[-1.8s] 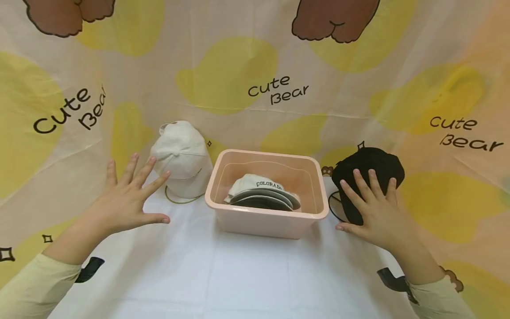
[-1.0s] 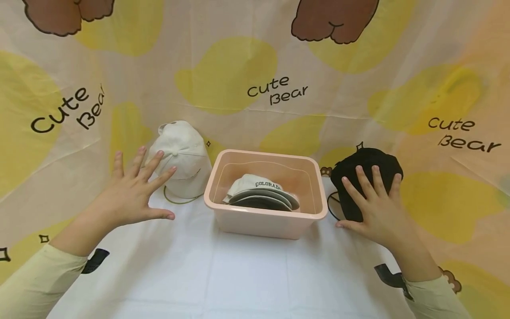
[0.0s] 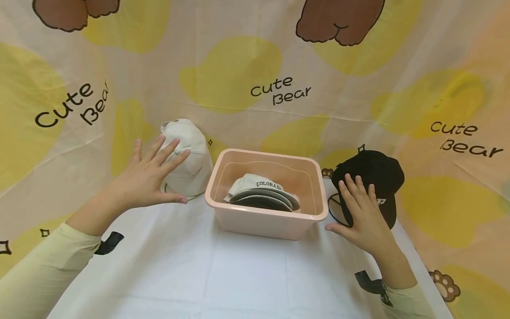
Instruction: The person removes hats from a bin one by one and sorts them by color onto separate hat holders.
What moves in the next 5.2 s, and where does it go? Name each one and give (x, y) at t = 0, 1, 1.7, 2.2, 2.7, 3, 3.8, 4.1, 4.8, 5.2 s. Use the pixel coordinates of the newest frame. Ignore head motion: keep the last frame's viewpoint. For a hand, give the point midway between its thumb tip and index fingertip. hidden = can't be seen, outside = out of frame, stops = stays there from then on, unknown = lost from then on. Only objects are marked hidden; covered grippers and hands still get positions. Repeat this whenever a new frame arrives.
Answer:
white COLORADO baseball cap: (261, 186) (261, 186) (261, 186) (261, 186) (261, 186) (261, 186) (265, 183) (263, 177) (260, 168) (260, 160)
left hand: (184, 176) (209, 166) (242, 170) (259, 174) (266, 184) (264, 191) (259, 181) (255, 168) (249, 147) (245, 133)
right hand: (332, 206) (323, 206) (323, 207) (320, 208) stops

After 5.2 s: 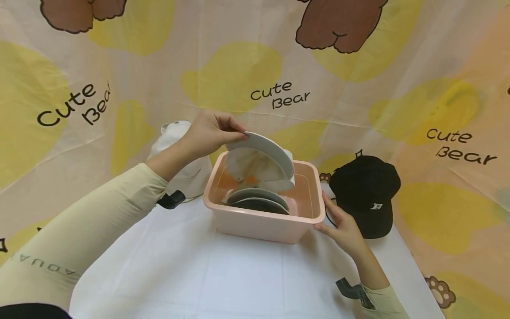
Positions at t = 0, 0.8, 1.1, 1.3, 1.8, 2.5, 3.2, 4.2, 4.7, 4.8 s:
white COLORADO baseball cap: (258, 161) (252, 132) (242, 120) (234, 113) (219, 103) (206, 103) (182, 119) (179, 141) (181, 157) (181, 160)
left hand: (244, 136) (221, 115) (211, 107) (203, 102) (185, 98) (167, 111) (149, 137) (148, 170) (157, 190) (159, 194)

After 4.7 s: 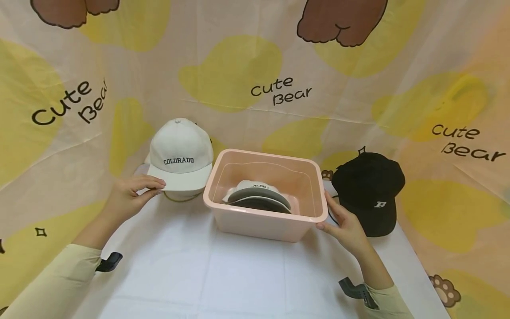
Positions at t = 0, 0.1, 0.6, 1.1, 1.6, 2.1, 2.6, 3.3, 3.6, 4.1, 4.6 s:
left hand: (157, 190) (159, 194) (161, 197) (163, 195) (172, 182) (192, 171) (218, 166) (245, 179) (249, 188) (247, 192) (246, 178)

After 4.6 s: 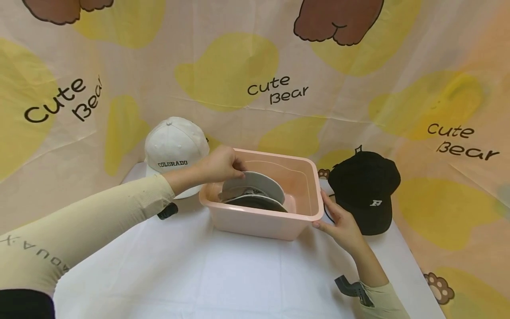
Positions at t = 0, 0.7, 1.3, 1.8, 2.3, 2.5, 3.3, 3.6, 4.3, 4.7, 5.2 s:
white COLORADO baseball cap: (253, 185) (250, 171) (250, 160) (249, 151) (246, 129) (242, 119) (214, 92) (206, 90) (190, 90) (189, 97) (181, 111)
left hand: (242, 177) (235, 149) (227, 134) (218, 126) (204, 109) (197, 103) (168, 85) (161, 88) (148, 98) (150, 112) (145, 130)

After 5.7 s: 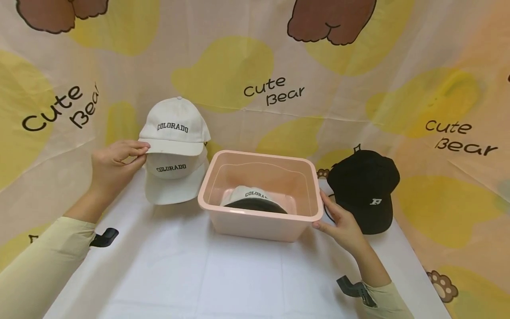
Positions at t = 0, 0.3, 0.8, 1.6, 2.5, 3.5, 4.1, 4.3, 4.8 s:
white COLORADO baseball cap: (175, 127) (175, 135) (173, 148) (176, 162) (172, 158) stops
left hand: (142, 151) (141, 162) (144, 183) (157, 200) (157, 194) (192, 173) (221, 167) (237, 175) (247, 193)

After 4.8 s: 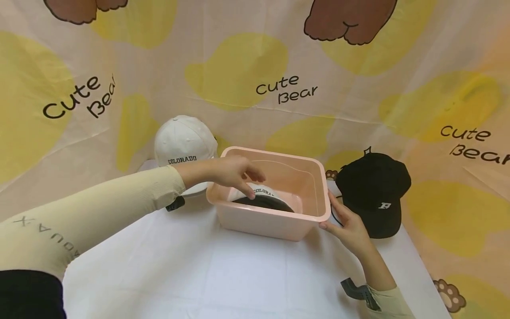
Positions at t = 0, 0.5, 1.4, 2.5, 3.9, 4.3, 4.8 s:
white COLORADO baseball cap: (262, 197) (264, 198) (262, 194) (262, 176) (261, 157) (261, 146) (258, 132)
left hand: (257, 190) (260, 199) (253, 186) (240, 154) (229, 140) (226, 133) (218, 119)

